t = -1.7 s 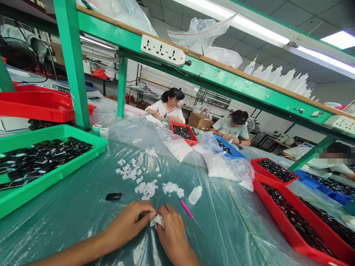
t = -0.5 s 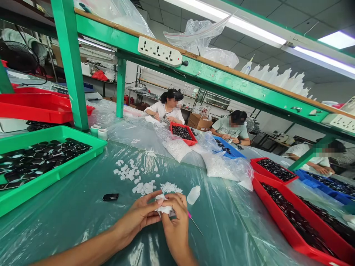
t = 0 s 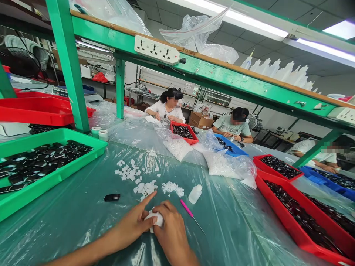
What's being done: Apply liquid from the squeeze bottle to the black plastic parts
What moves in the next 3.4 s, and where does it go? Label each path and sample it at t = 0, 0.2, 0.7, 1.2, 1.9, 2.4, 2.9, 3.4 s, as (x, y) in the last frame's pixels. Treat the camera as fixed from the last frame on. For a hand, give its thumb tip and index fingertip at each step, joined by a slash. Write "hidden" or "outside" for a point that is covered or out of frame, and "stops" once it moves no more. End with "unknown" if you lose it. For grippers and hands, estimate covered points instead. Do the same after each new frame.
white wiping cloth: (155, 219) (153, 222) (156, 216) (175, 180) (185, 165) stops
left hand: (158, 216)/(158, 192) (154, 219)/(156, 194) (152, 231)/(160, 200) (171, 179)/(179, 175) unknown
right hand: (162, 224)/(151, 213) (162, 227)/(152, 219) (158, 214)/(157, 211) (174, 199)/(183, 184) (148, 232)/(136, 223) outside outside outside

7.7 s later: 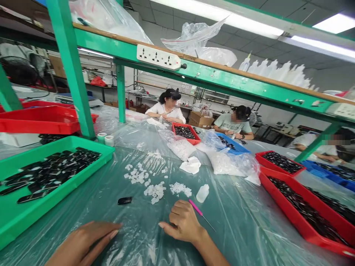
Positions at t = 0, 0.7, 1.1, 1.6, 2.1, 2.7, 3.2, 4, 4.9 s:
glossy black plastic part: (125, 200) (125, 202) (150, 187) (153, 186) (152, 186) (156, 197) stops
pink-handled awl: (199, 211) (199, 211) hidden hidden hidden (193, 207) (199, 187) (187, 197) (184, 199)
left hand: (116, 237)/(123, 228) (132, 203)/(135, 200) (152, 181)/(159, 186) (154, 180)/(160, 184) (157, 188)/(156, 187) (158, 201)/(164, 193) (163, 203)/(167, 195) stops
right hand: (161, 222)/(176, 226) (169, 215)/(181, 227) (173, 209)/(183, 221) (174, 207)/(184, 219) (184, 198)/(191, 210) (202, 208)/(201, 215) (196, 190)/(197, 186) (189, 198)/(189, 197) (183, 199)/(180, 198)

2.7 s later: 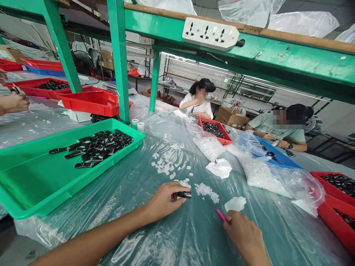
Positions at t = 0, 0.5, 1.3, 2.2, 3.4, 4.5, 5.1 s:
glossy black plastic part: (184, 195) (188, 197) (189, 198) (187, 197) (184, 197) (189, 200) (189, 202)
pink-handled awl: (223, 217) (242, 201) (230, 212) (225, 213) (208, 228) (234, 220) (220, 211)
small white plastic insert: hidden hidden hidden hidden (194, 199) (194, 210) (194, 210)
left hand: (185, 199)/(192, 192) (191, 204)/(195, 195) (193, 206)/(197, 197) (191, 204)/(195, 194) (191, 202)/(192, 197) (191, 208)/(195, 195) (192, 209)/(195, 199)
right hand: (232, 221)/(230, 228) (234, 202)/(233, 196) (226, 209)/(225, 207) (216, 208)/(211, 204) (202, 221)/(197, 214) (224, 213)/(218, 211) (217, 203)/(209, 203)

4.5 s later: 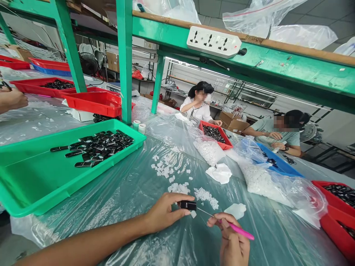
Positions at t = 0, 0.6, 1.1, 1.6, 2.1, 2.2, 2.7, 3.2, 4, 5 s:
pink-handled awl: (234, 227) (220, 217) (221, 217) stops
left hand: (190, 213)/(195, 200) (191, 214)/(194, 203) (191, 215)/(194, 205) (191, 214)/(194, 205) (191, 213)/(194, 205) (192, 212)/(194, 204) (188, 198)/(194, 199) (191, 213)/(196, 199) stops
right hand: (224, 219)/(217, 217) (216, 209)/(209, 209) (215, 209)/(207, 209) (214, 209)/(205, 209) (213, 211)/(204, 209) (215, 211)/(205, 209) (213, 213)/(204, 211) (216, 208)/(207, 208) (215, 210)/(207, 210) (216, 210)/(208, 210)

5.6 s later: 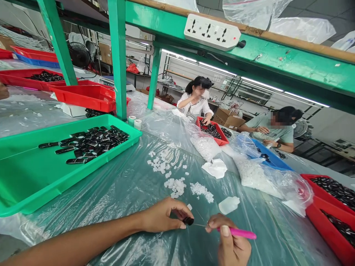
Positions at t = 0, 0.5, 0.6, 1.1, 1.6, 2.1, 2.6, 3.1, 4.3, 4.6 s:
glossy black plastic part: (188, 220) (188, 224) (188, 224) (187, 226) (188, 227) (188, 226) (188, 227) (188, 226) (188, 206) (186, 202)
pink-handled awl: (231, 231) (218, 236) (215, 236) (210, 234) (213, 230) (213, 232) (215, 232) (211, 237) (239, 221) (234, 215)
left hand: (189, 229)/(197, 220) (188, 232)/(197, 226) (189, 234)/(197, 227) (187, 234)/(197, 230) (187, 234)/(196, 231) (187, 235)/(197, 230) (186, 235)/(197, 230) (186, 235)/(198, 229) (186, 195)/(193, 211) (184, 194)/(191, 205)
right hand: (222, 225)/(214, 229) (203, 228)/(198, 234) (200, 229)/(196, 234) (198, 228)/(195, 236) (200, 224)/(197, 235) (201, 226)/(197, 234) (202, 226)/(199, 236) (200, 228)/(198, 236) (228, 213)/(219, 212) (225, 208)/(217, 206)

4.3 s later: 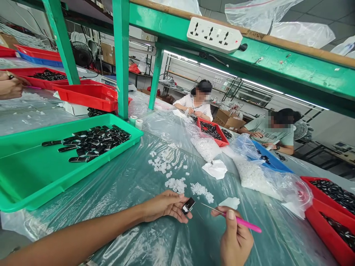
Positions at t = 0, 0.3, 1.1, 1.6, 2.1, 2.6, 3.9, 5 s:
white wiping cloth: (215, 169) (215, 169) (215, 169) (215, 169) (214, 167) (248, 194) (255, 215) (255, 215)
glossy black plastic part: (189, 205) (187, 202) (180, 183) (181, 184) (182, 187) (182, 189) (181, 187) (185, 194)
pink-handled awl: (240, 221) (234, 215) (206, 214) hidden hidden hidden (256, 234) (256, 234)
left hand: (187, 195)/(194, 210) (185, 194)/(192, 205) (179, 181)/(184, 179) (179, 182)/(183, 179) (181, 185)/(185, 182) (182, 187)/(186, 184) (182, 186)/(185, 183) (186, 194)/(189, 191)
right hand: (228, 213)/(219, 211) (225, 208)/(217, 206) (207, 209)/(200, 203) (247, 198)/(236, 189) (217, 170)/(219, 166) (250, 193)/(253, 196) (197, 204)/(193, 201) (192, 208)/(188, 205)

